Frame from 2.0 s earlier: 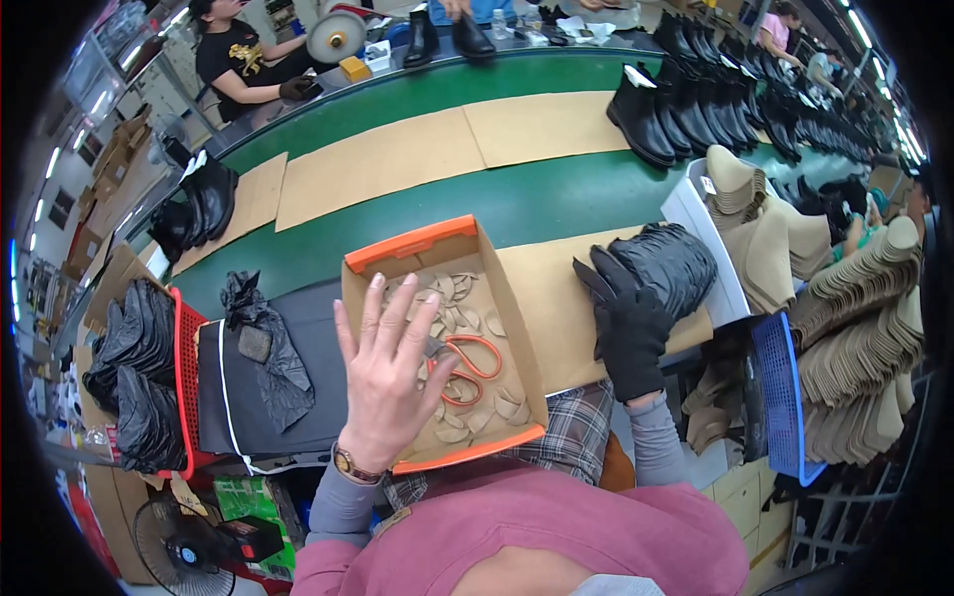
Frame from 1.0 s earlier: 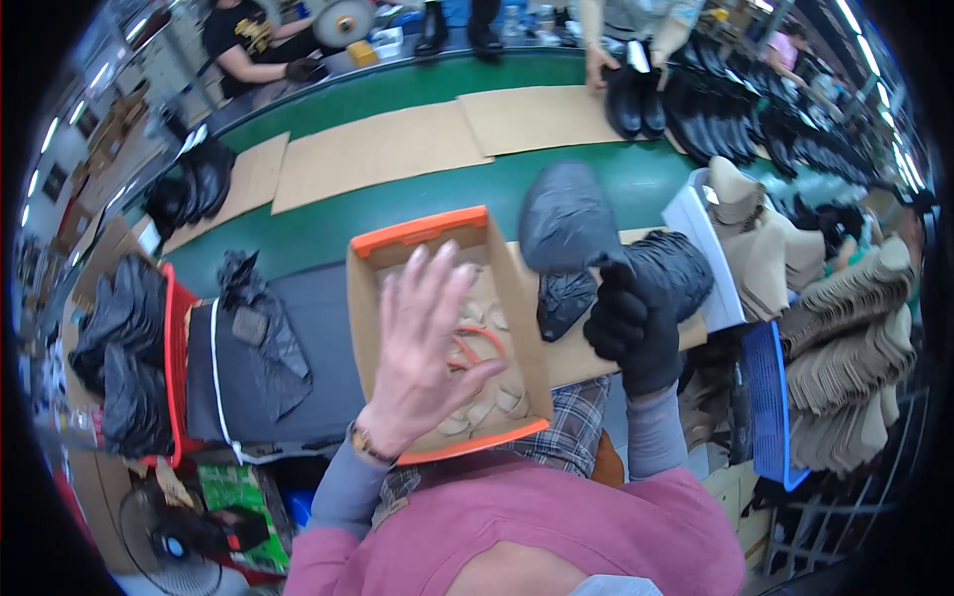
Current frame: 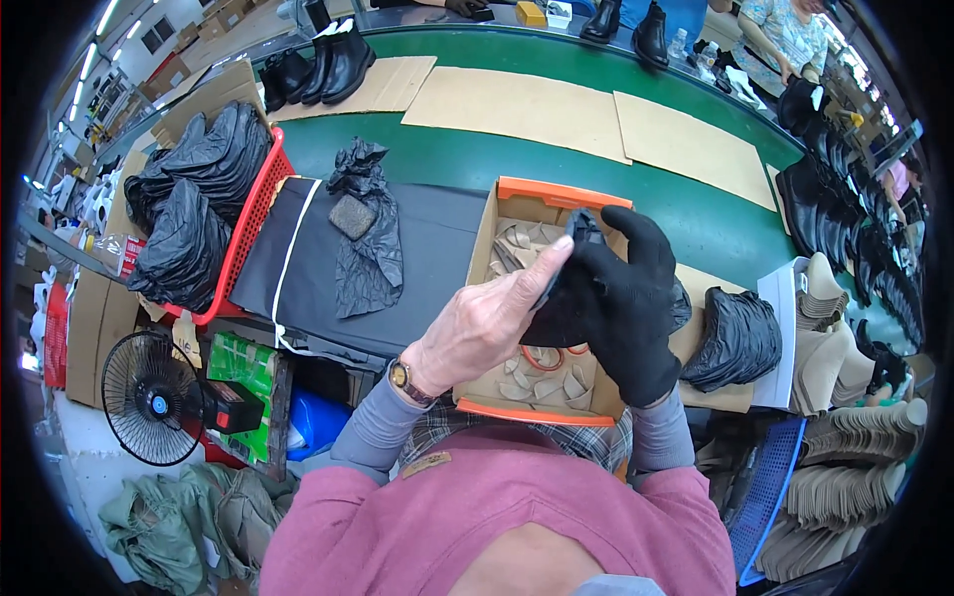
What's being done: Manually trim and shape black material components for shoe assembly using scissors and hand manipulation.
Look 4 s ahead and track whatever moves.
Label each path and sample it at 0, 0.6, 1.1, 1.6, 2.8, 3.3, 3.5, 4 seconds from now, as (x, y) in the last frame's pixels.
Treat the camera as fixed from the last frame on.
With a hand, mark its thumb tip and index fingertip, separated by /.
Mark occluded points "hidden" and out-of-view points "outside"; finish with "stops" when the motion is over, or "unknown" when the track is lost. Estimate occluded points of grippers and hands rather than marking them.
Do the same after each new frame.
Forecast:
orange-handled scissors: (546, 352) (546, 352) (546, 352) (546, 352) hidden hidden hidden (536, 307)
shoe insert wrapped in black paper: (566, 283) (548, 288) (521, 329) (522, 346) (521, 310) (532, 311) (519, 313) (462, 306)
left hand: (535, 298)/(561, 234) (510, 301)/(535, 246) (475, 309)/(496, 287) (481, 329)/(486, 297) (505, 322)/(487, 284) (522, 350)/(514, 275) (503, 316)/(501, 270) (426, 287)/(433, 254)
right hand: (586, 271)/(588, 241) (568, 288)/(580, 262) (588, 330)/(583, 308) (571, 314)/(561, 285) (553, 354)/(568, 328) (541, 333)/(551, 299) (547, 328)/(553, 270) (553, 345)/(556, 326)

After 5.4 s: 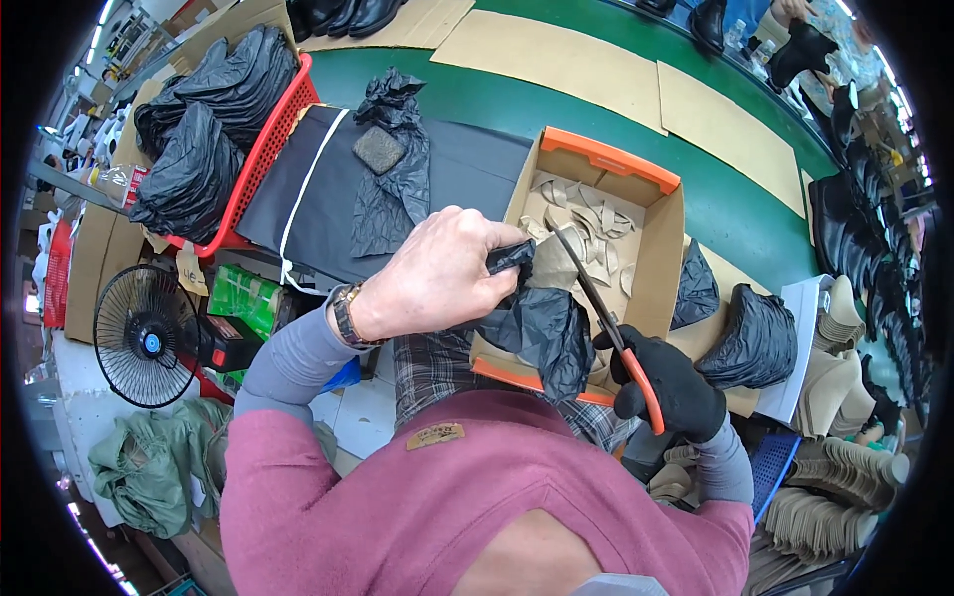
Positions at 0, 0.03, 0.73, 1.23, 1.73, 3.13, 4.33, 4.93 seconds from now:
orange-handled scissors: (613, 334) (612, 334) (611, 336) (614, 342) (614, 341) (608, 333) (603, 338) (583, 272)
shoe insert wrapped in black paper: (543, 302) (542, 303) (541, 305) (539, 311) (540, 315) (530, 329) (515, 323) (475, 209)
left hand: (507, 267)/(518, 246) (506, 268)/(517, 247) (501, 280)/(513, 246) (507, 285)/(526, 267) (505, 295)/(527, 264) (521, 315)/(537, 307) (513, 314)/(519, 319) (442, 183)/(464, 136)
right hand: (603, 396)/(610, 346) (605, 399)/(609, 343) (599, 406)/(612, 345) (596, 406)/(628, 378) (591, 399)/(618, 363) (595, 413)/(607, 367) (579, 393)/(597, 369) (593, 301)/(582, 295)

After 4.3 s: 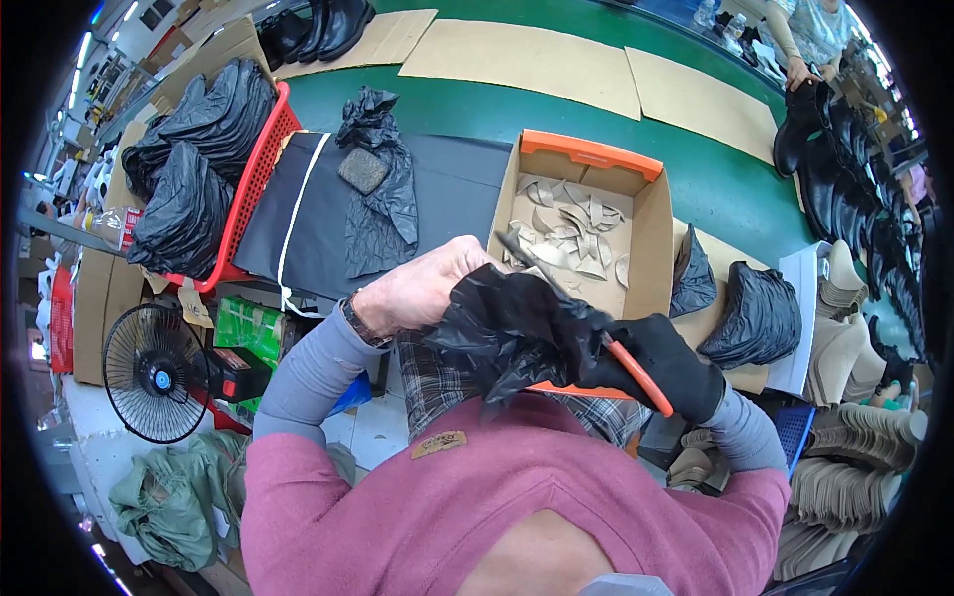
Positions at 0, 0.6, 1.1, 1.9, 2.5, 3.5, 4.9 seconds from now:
orange-handled scissors: (601, 331) (578, 268) (572, 303) stops
shoe insert wrapped in black paper: (511, 325) (459, 218) (582, 322) (562, 262) (572, 269) (627, 260) (596, 187)
left hand: (508, 316)/(515, 320) (425, 196)/(441, 149) (529, 285)/(607, 150) (518, 251)/(551, 153) (563, 252)/(569, 213) (574, 225)/(594, 177) (569, 264)/(609, 240)
right hand: (583, 388)/(600, 362) (590, 296)/(578, 291) (619, 251)/(602, 239) (668, 327)/(692, 227) (598, 315)/(632, 211) (624, 274)/(637, 221) (721, 250)/(664, 199)

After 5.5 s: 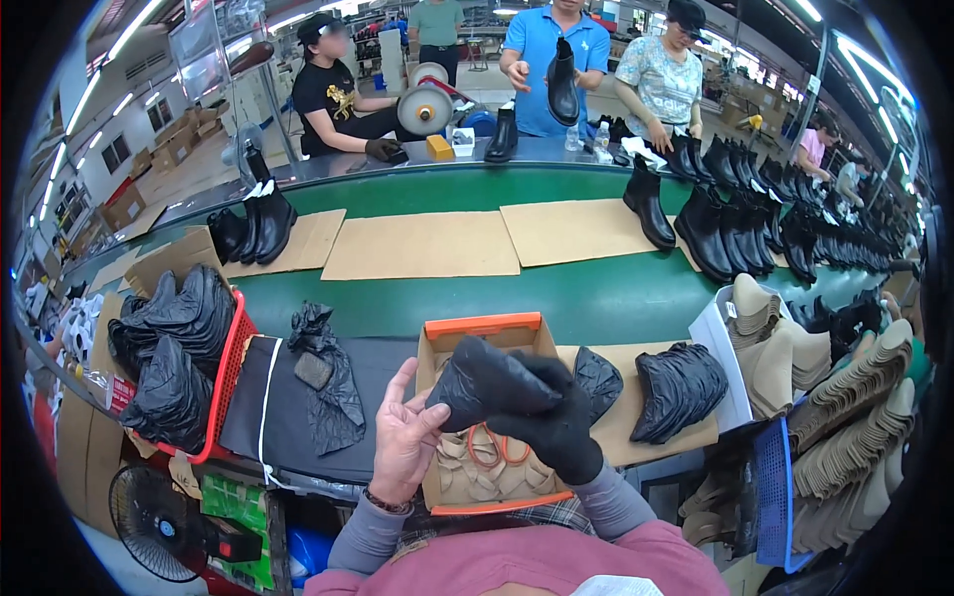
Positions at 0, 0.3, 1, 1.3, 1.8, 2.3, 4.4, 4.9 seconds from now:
shoe insert wrapped in black paper: (489, 386) (480, 396) (490, 380) (495, 371) (519, 349) (498, 371) (171, 391) (171, 391)
left hand: (443, 411)/(416, 362) (446, 414)/(417, 353) (449, 412)/(391, 355) (453, 402)/(398, 349) (476, 409)/(428, 352) (480, 410)/(469, 354) unknown
right hand: (489, 429)/(507, 365) (481, 444)/(482, 400) (495, 413)/(499, 383) (499, 406)/(507, 381) (506, 379)/(520, 362) (497, 405)/(497, 379) (681, 351)/(688, 342) (597, 398)/(626, 375)

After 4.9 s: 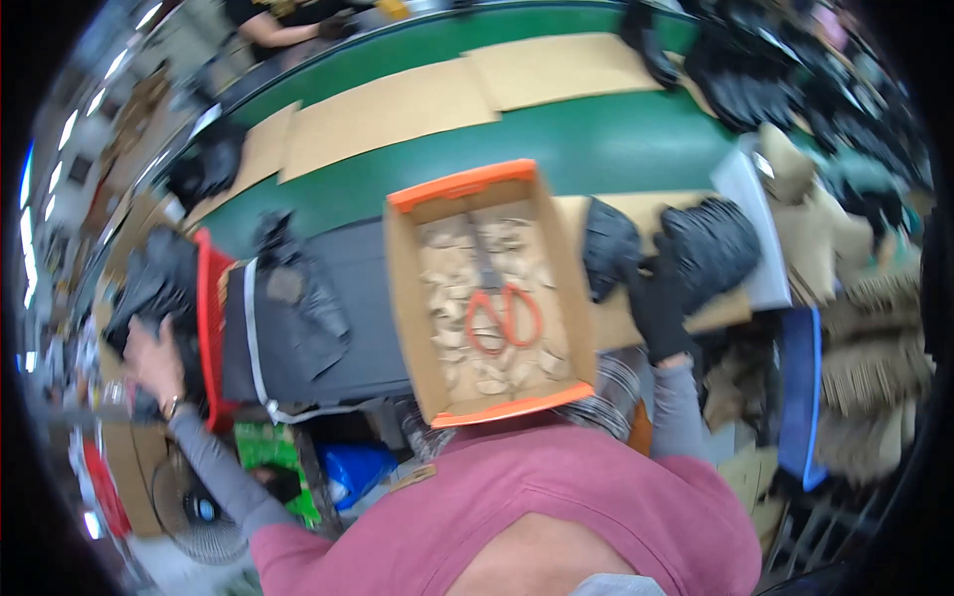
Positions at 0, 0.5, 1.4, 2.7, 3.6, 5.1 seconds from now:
shoe insert wrapped in black paper: (610, 247) (610, 247) (559, 225) (555, 237) (518, 225) (450, 270)
left hand: (164, 319)/(133, 317) (175, 312)/(147, 318) (490, 279)/(476, 248) (165, 346)/(135, 354) (460, 270)/(457, 225) (329, 285)/(327, 267)
right hand: (623, 267)/(655, 240) (646, 251)/(662, 219) (514, 281)/(516, 217) (545, 248)/(540, 214) (512, 248)/(514, 199) (542, 317)/(524, 327)

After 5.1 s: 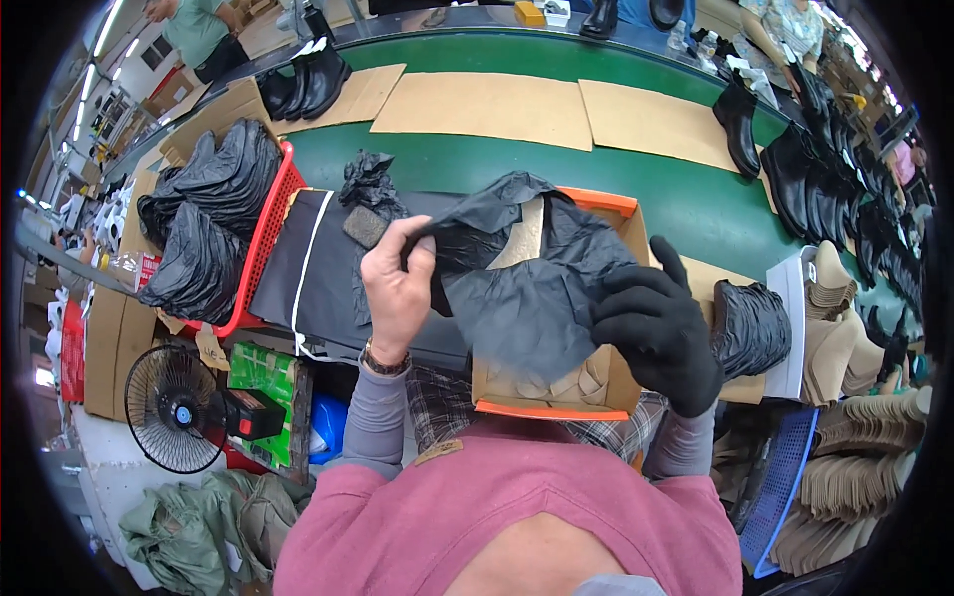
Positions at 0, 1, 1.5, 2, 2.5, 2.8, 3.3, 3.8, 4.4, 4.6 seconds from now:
shoe insert wrapped in black paper: (522, 268) (555, 346) (567, 377) (553, 336) (545, 302) (525, 284) (520, 287) (522, 293) (504, 291) (478, 298)
left hand: (425, 240)/(430, 222) (540, 291)/(547, 265) (543, 330)/(586, 311) (530, 293)/(536, 265) (528, 290)/(530, 253) (504, 280)/(512, 252) (504, 272)/(516, 239) (520, 283)/(526, 262) (497, 296)/(508, 256) (480, 305)/(496, 255)
right hand: (621, 330)/(609, 332) (593, 287)/(597, 255) (594, 330)/(579, 305) (595, 270)/(582, 245) (545, 312)/(542, 279) (543, 294)/(557, 257) (531, 306)/(551, 274) (529, 323)/(554, 294) (506, 333)/(528, 303) (478, 344)/(500, 311)

